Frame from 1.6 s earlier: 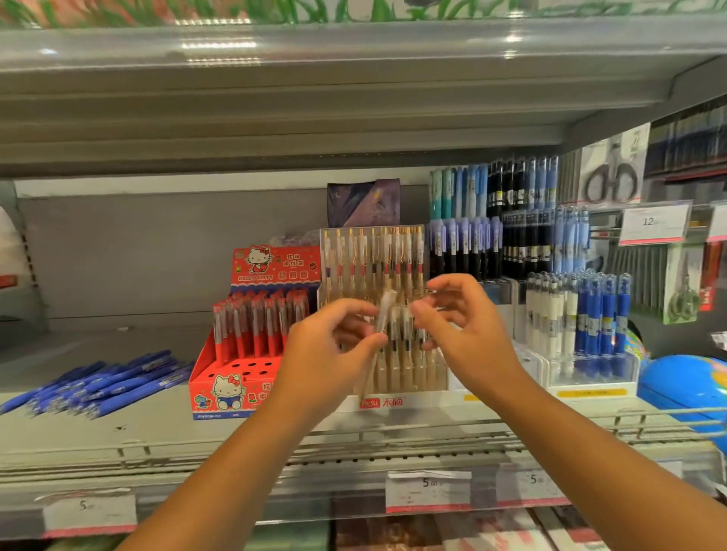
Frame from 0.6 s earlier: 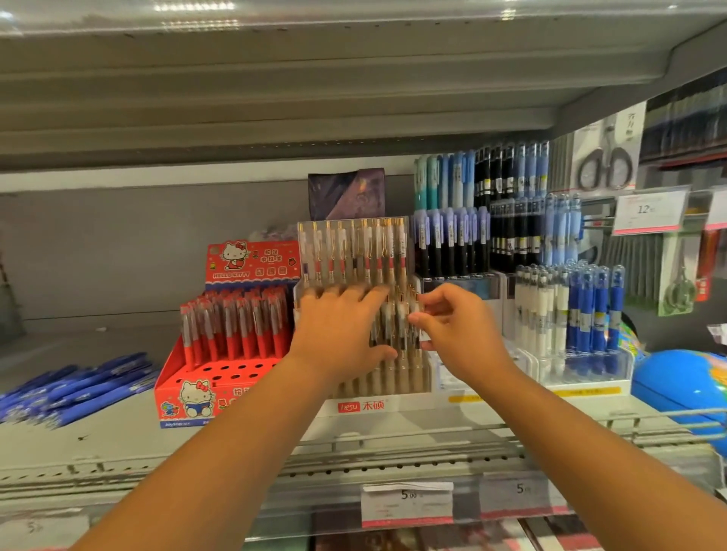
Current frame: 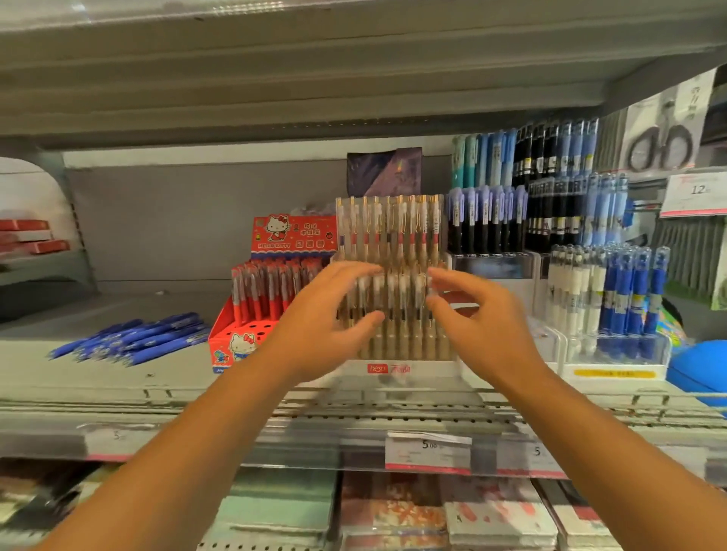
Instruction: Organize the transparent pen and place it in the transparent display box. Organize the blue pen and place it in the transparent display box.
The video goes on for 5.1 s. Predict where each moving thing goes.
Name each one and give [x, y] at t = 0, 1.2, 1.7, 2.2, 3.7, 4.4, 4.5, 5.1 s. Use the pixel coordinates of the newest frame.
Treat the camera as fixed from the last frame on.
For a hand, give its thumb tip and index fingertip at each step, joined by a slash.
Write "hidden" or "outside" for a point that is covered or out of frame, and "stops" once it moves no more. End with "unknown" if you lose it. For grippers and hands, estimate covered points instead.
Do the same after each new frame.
bunch of blue pens: [111, 339] [111, 339] [120, 340] [133, 341] [136, 323] [108, 258] [93, 251] [281, 340]
blue retractable pen: hidden hidden hidden hidden [172, 292] [161, 261] [158, 262] [369, 376]
left hand: [383, 312]/[383, 265] [79, 318]/[70, 321] [142, 321]/[107, 341] [154, 327]/[128, 332] [135, 331]/[142, 328] [131, 265]/[126, 249] [111, 267]/[119, 247] [328, 375]/[317, 339]
right hand: [429, 295]/[428, 267] [120, 311]/[146, 306] [148, 325]/[165, 324] [165, 321]/[167, 329] [180, 292]/[169, 300] [157, 248]/[154, 247] [154, 247]/[150, 249] [350, 335]/[352, 324]

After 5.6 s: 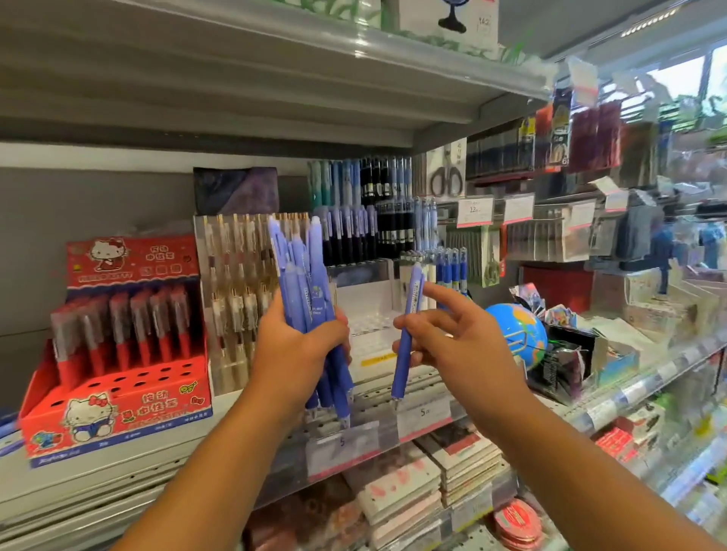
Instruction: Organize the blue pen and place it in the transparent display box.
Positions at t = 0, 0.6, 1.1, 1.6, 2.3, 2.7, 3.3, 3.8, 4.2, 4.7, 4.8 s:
bunch of blue pens: [311, 318] [294, 277] [339, 295] [337, 304] [325, 304] [338, 309] stops
blue retractable pen: [407, 333] [351, 261] [343, 289] [342, 294] [352, 292] [360, 291] stops
blue retractable pen: hidden hidden hidden hidden [359, 284] [372, 273] [361, 291] [357, 294] [374, 289] stops
left hand: [338, 331]/[331, 312] [326, 280]/[312, 264] [354, 299]/[343, 260] [356, 306]/[339, 268] [343, 304]/[326, 271] [351, 312]/[342, 280] [355, 310]/[350, 276] [354, 310]/[348, 279] stops
right hand: [406, 313]/[416, 282] [350, 253]/[355, 221] [339, 283]/[337, 253] [335, 299]/[344, 288] [348, 268]/[340, 270] [357, 256]/[369, 244] [348, 277]/[350, 269] [346, 290]/[346, 273] [358, 266]/[350, 258] [366, 270]/[365, 252] [373, 257]/[376, 240]

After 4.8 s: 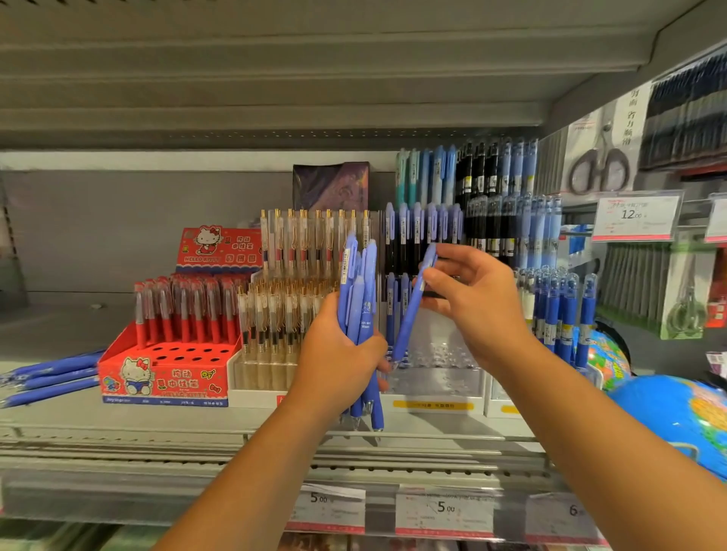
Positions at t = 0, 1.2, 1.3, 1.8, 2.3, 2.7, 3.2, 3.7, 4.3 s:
blue retractable pen: hidden hidden hidden hidden [386, 359] [433, 304] [436, 297] [432, 313] hidden
left hand: [379, 333]/[374, 295] [398, 332]/[386, 302] [398, 334]/[386, 304] [394, 335]/[388, 298] [398, 330]/[385, 292] [387, 330]/[376, 296] [389, 330]/[378, 295] [390, 331]/[378, 296] [397, 334]/[389, 299]
right hand: [425, 271]/[430, 249] [424, 297]/[421, 285] [425, 298]/[420, 283] [392, 312]/[380, 299] [393, 318]/[393, 302] [442, 260]/[447, 244] [434, 259]/[439, 243] [444, 298]/[434, 273] [386, 297]/[376, 275]

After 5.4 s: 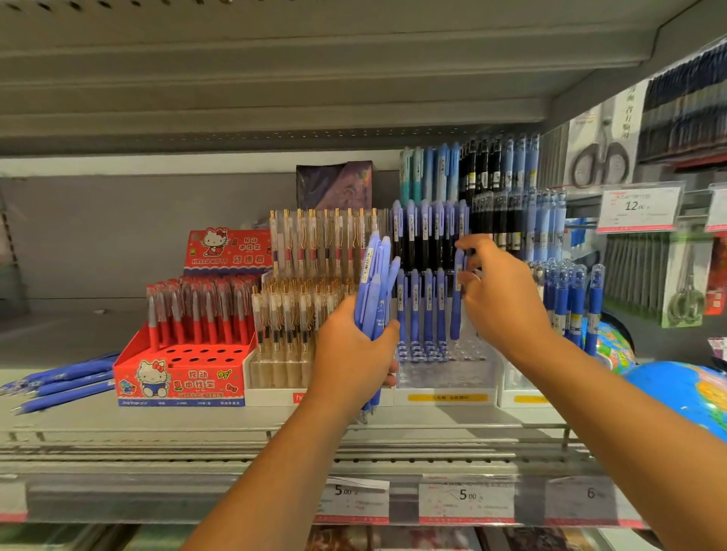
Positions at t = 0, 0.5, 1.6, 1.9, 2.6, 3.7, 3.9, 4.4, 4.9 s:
bunch of blue pens: [375, 316] [377, 316] [380, 323] [373, 319] [377, 319] [361, 313] [367, 312] [349, 303] [366, 305]
blue retractable pen: [457, 295] [454, 310] [455, 315] stops
blue retractable pen: hidden hidden [409, 304] [431, 289] [466, 295] hidden hidden hidden hidden
blue retractable pen: hidden hidden hidden hidden hidden [381, 315] [391, 322] [421, 287] [410, 306]
left hand: [395, 320]/[390, 302] [398, 320]/[392, 294] [408, 319]/[400, 299] [399, 312]/[390, 292] [399, 311]/[397, 302] [389, 302]/[381, 282] [397, 304]/[390, 286] [374, 296]/[371, 285] [389, 297]/[390, 305]
right hand: [472, 273]/[460, 237] [477, 303]/[458, 243] [419, 288]/[422, 266] [453, 259]/[461, 240] [471, 271]/[466, 243] [377, 290]/[377, 289] [386, 287]/[387, 291] [422, 252]/[445, 233] [405, 276]/[417, 261]

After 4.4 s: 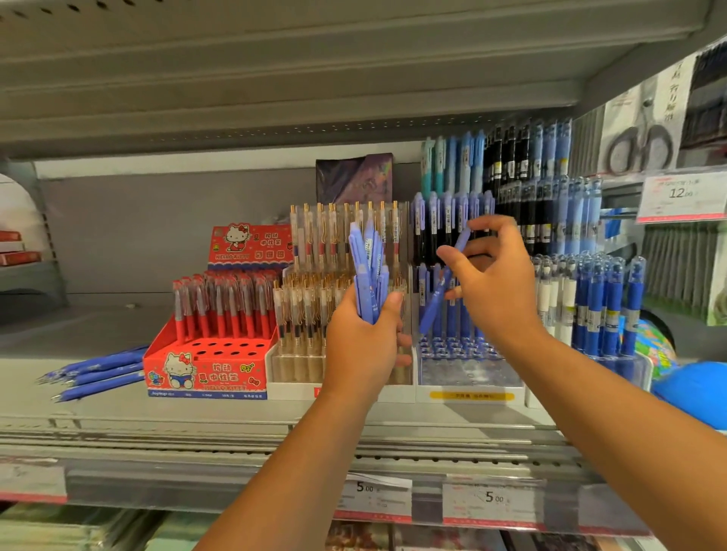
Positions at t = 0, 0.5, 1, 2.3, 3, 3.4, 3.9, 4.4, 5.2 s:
bunch of blue pens: [369, 298] [387, 300] [385, 304] [377, 301] [390, 302] stops
blue retractable pen: [444, 282] [433, 301] [425, 307] stops
blue retractable pen: hidden hidden hidden [455, 288] [444, 305] stops
blue retractable pen: hidden hidden hidden hidden hidden hidden [420, 293] [451, 287] [457, 306]
left hand: [396, 291]/[392, 279] [410, 291]/[412, 301] [406, 302]/[404, 292] [403, 292]/[401, 285] [409, 300]/[412, 311] [408, 299]/[411, 310] [420, 303]/[425, 317] [412, 299]/[416, 299] [414, 296]/[433, 301]
right hand: [445, 245]/[470, 225] [427, 270]/[440, 254] [425, 291]/[421, 265] [488, 233]/[493, 231] [445, 260]/[449, 267] [434, 274]/[438, 273] [430, 278]/[430, 260] [480, 248]/[477, 236] [461, 273]/[460, 263]

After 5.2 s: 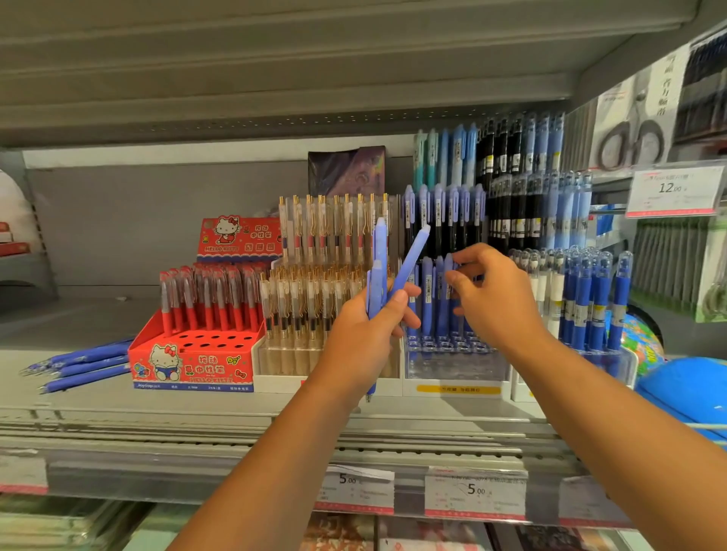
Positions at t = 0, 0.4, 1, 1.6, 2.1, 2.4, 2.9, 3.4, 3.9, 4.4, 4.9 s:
bunch of blue pens: [379, 299] [380, 299] [389, 311] [379, 301] [380, 299] [385, 302] [392, 313] [392, 313] [390, 293] [410, 335] [414, 339]
blue retractable pen: hidden hidden [417, 291] [467, 279] [458, 301] stops
blue retractable pen: hidden hidden hidden hidden hidden hidden [425, 282] [447, 295] [478, 276] [474, 300] [472, 301]
left hand: [401, 289]/[420, 294] [399, 300]/[412, 291] [417, 308]/[429, 303] [406, 294]/[402, 301] [388, 289]/[396, 285] [398, 296]/[403, 286] [415, 308]/[422, 295] [415, 306]/[427, 306] [386, 301]/[401, 304] [417, 308]/[421, 302] [419, 314]/[421, 302]
right hand: [449, 266]/[449, 257] [446, 274]/[448, 264] [434, 265]/[437, 243] [481, 241]/[485, 223] [463, 270]/[467, 260] [466, 278]/[468, 266] [455, 261]/[456, 233] [462, 251]/[463, 230] [484, 233]/[489, 209] [485, 272]/[479, 249] [484, 280]/[480, 251]

